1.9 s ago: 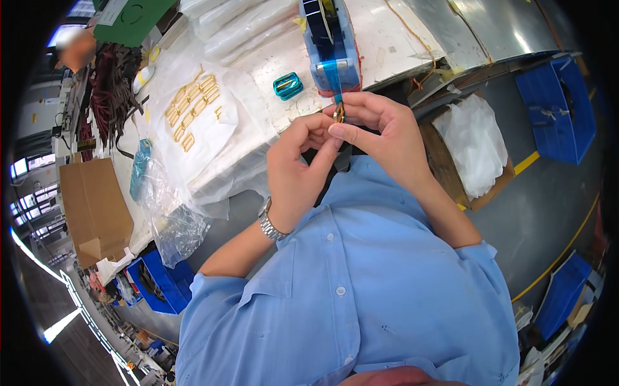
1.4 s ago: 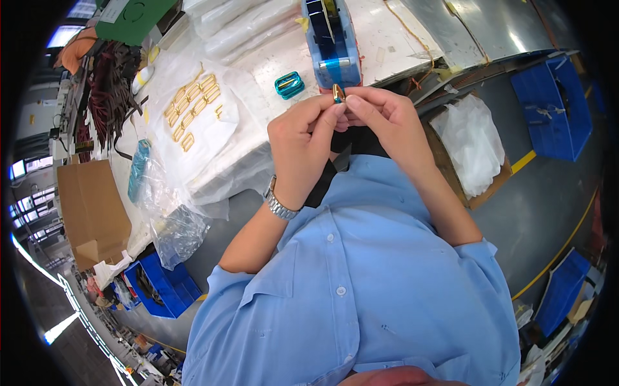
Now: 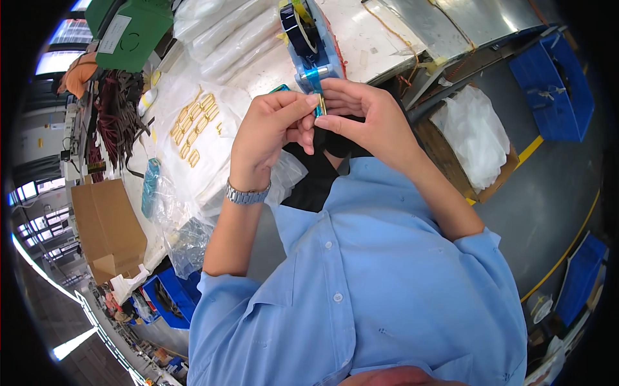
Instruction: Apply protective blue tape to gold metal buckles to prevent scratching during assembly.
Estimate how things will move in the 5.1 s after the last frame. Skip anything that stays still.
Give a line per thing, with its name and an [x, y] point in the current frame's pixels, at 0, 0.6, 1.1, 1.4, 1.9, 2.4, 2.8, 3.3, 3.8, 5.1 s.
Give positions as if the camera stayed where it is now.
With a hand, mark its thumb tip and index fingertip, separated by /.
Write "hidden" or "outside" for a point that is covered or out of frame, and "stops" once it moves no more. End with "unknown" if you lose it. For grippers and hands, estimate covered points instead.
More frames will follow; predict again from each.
gold metal buckle: [319, 105] [317, 91] [338, 137] [335, 159] [273, 113] [277, 94] stops
blue protective tape strip: [315, 84] [314, 78] [310, 73] [310, 73] [310, 73] [310, 73] [316, 65] [341, 119] [343, 130] [334, 123]
left hand: [312, 95]/[312, 115] [313, 110]/[306, 87] [340, 151]/[335, 127] [334, 171]/[330, 145] [279, 125]/[267, 107] [277, 103]/[266, 84] [280, 59]/[285, 37] [294, 45]/[298, 19] [217, 70]/[211, 52] [208, 149]/[214, 142]
right hand: [320, 115]/[319, 89] [314, 102]/[314, 89] [347, 133]/[340, 127] [341, 146]/[334, 145] [337, 134]/[327, 129] [359, 85]/[349, 81] [314, 55]/[319, 58] [354, 159]/[357, 164] [354, 168]/[357, 172] [347, 170]/[347, 174]

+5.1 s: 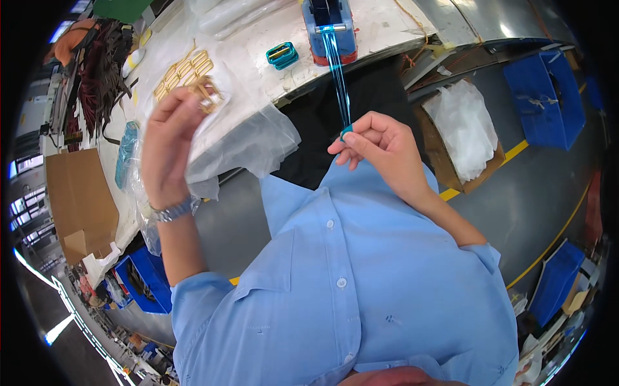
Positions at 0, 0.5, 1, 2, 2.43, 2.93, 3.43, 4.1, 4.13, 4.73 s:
gold metal buckle: [208, 94] [335, 131] [337, 129] [346, 125] [339, 120] [337, 108] [333, 109] [335, 108] [334, 107] [335, 101]
blue protective tape strip: [339, 85] [333, 76] [333, 75] [335, 75] [331, 72] [329, 64] stops
left hand: [196, 102]/[204, 97] [323, 131]/[326, 128] [330, 126]/[333, 124] [340, 123]/[347, 117] [331, 117]/[340, 124] [332, 106]/[338, 113] [329, 106]/[336, 116] [329, 106]/[339, 114] [328, 106]/[340, 115] [335, 122]/[332, 110]
right hand: [349, 136]/[347, 140] [349, 140]/[344, 139] [348, 144]/[335, 134] [349, 141]/[340, 133] [343, 149]/[338, 142] [335, 126]/[331, 92] [334, 125]/[329, 94] [333, 121]/[328, 95] [333, 121]/[328, 95] [336, 105]/[329, 100]

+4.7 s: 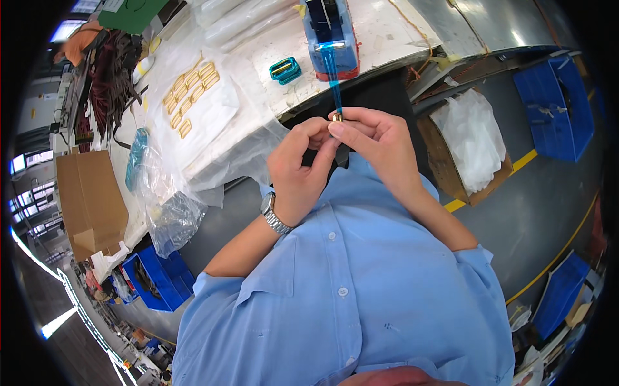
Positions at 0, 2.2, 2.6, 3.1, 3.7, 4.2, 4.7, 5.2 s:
gold metal buckle: [337, 119] [335, 104] [337, 100] [337, 86] [332, 78] [330, 75] [342, 118] [322, 148]
blue protective tape strip: [333, 82] [325, 70] [326, 67] [326, 62] [328, 61] [329, 59] [327, 47] [327, 47]
left hand: [336, 139]/[333, 128] [323, 110]/[323, 118] [323, 93]/[317, 112] [326, 78]/[316, 97] [318, 104]/[319, 93] [330, 95]/[329, 92] [343, 124]/[345, 122] [326, 145]/[324, 122]
right hand: [337, 124]/[331, 117] [330, 125]/[325, 85] [330, 121]/[328, 80] [323, 107]/[322, 77] [323, 90]/[323, 83] [326, 81]/[322, 69] [349, 115]/[342, 109] [342, 135]/[335, 130]

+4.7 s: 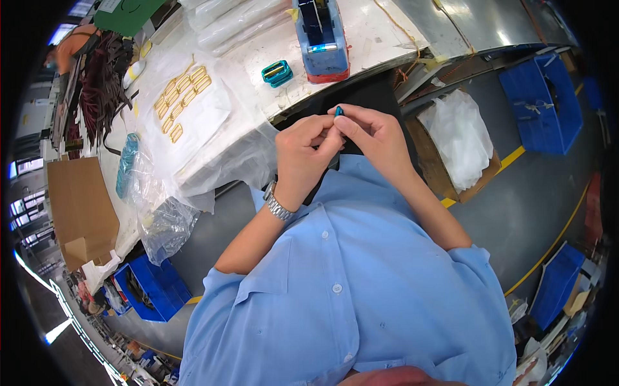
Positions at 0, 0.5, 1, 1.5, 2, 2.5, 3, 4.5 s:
gold metal buckle: [338, 114] [325, 141] [293, 113] [264, 68] [273, 67] [265, 60] stops
left hand: [336, 124]/[338, 121] [320, 143]/[317, 121] [298, 123]/[291, 99] [273, 77]/[261, 66] [281, 77]/[269, 67] [289, 81]/[279, 48] [288, 72]/[275, 41] [279, 173]/[280, 169]
right hand: [341, 115]/[334, 109] [335, 134]/[328, 130] [337, 101]/[336, 91] [333, 71]/[339, 46] [333, 70]/[339, 47] [331, 71]/[337, 47] [331, 70]/[335, 47] [342, 64]/[351, 29]

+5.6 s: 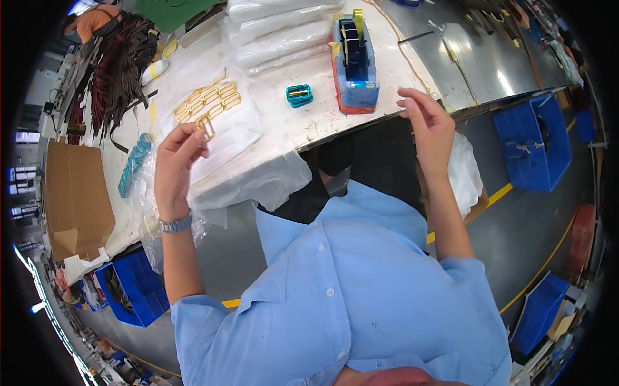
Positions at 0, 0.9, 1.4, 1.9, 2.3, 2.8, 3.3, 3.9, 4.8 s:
gold metal buckle: [205, 128] [356, 117] [341, 125] [337, 101] [340, 152] [352, 176] [352, 175] [354, 174] [358, 169]
blue protective tape strip: [358, 84] [370, 113] [362, 117] [355, 125] [361, 126] [359, 127] [363, 126] [362, 125] [360, 121]
left hand: [203, 135]/[205, 133] [356, 128]/[352, 122] [336, 134]/[334, 132] [332, 102]/[334, 101] [329, 149]/[333, 147] [349, 175]/[349, 177] [349, 175]/[349, 176] [351, 171]/[352, 174] [354, 165]/[358, 168]
right hand: [403, 99]/[400, 88] [371, 162]/[376, 164] [363, 170]/[365, 173] [354, 176]/[356, 181] [358, 180]/[357, 184] [357, 186]/[352, 180] [356, 188]/[347, 177] [353, 190]/[348, 177] [359, 183]/[349, 176]

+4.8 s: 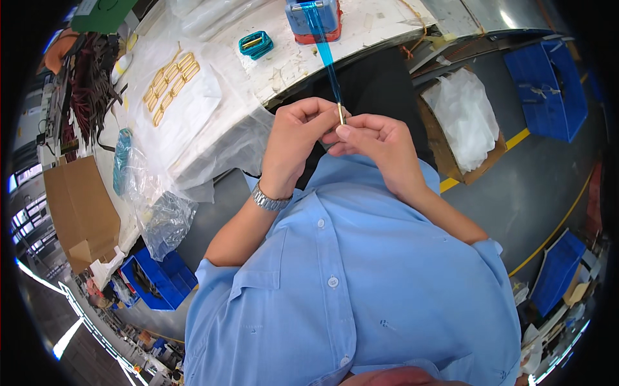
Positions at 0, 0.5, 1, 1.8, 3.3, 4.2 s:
gold metal buckle: [340, 115] [332, 110] [331, 101] [325, 84] [316, 66] [317, 42]
blue protective tape strip: [326, 56] [322, 55] [321, 50] [317, 42] [311, 28] [313, 21]
left hand: [337, 110]/[343, 114] [324, 105]/[334, 115] [327, 106]/[332, 112] [324, 82]/[325, 90] [322, 50]/[309, 68] [314, 52]/[315, 54]
right hand: [342, 131]/[333, 124] [338, 125]/[338, 88] [331, 116]/[326, 90] [337, 89]/[322, 92] [315, 81]/[313, 54] [334, 44]/[319, 40]

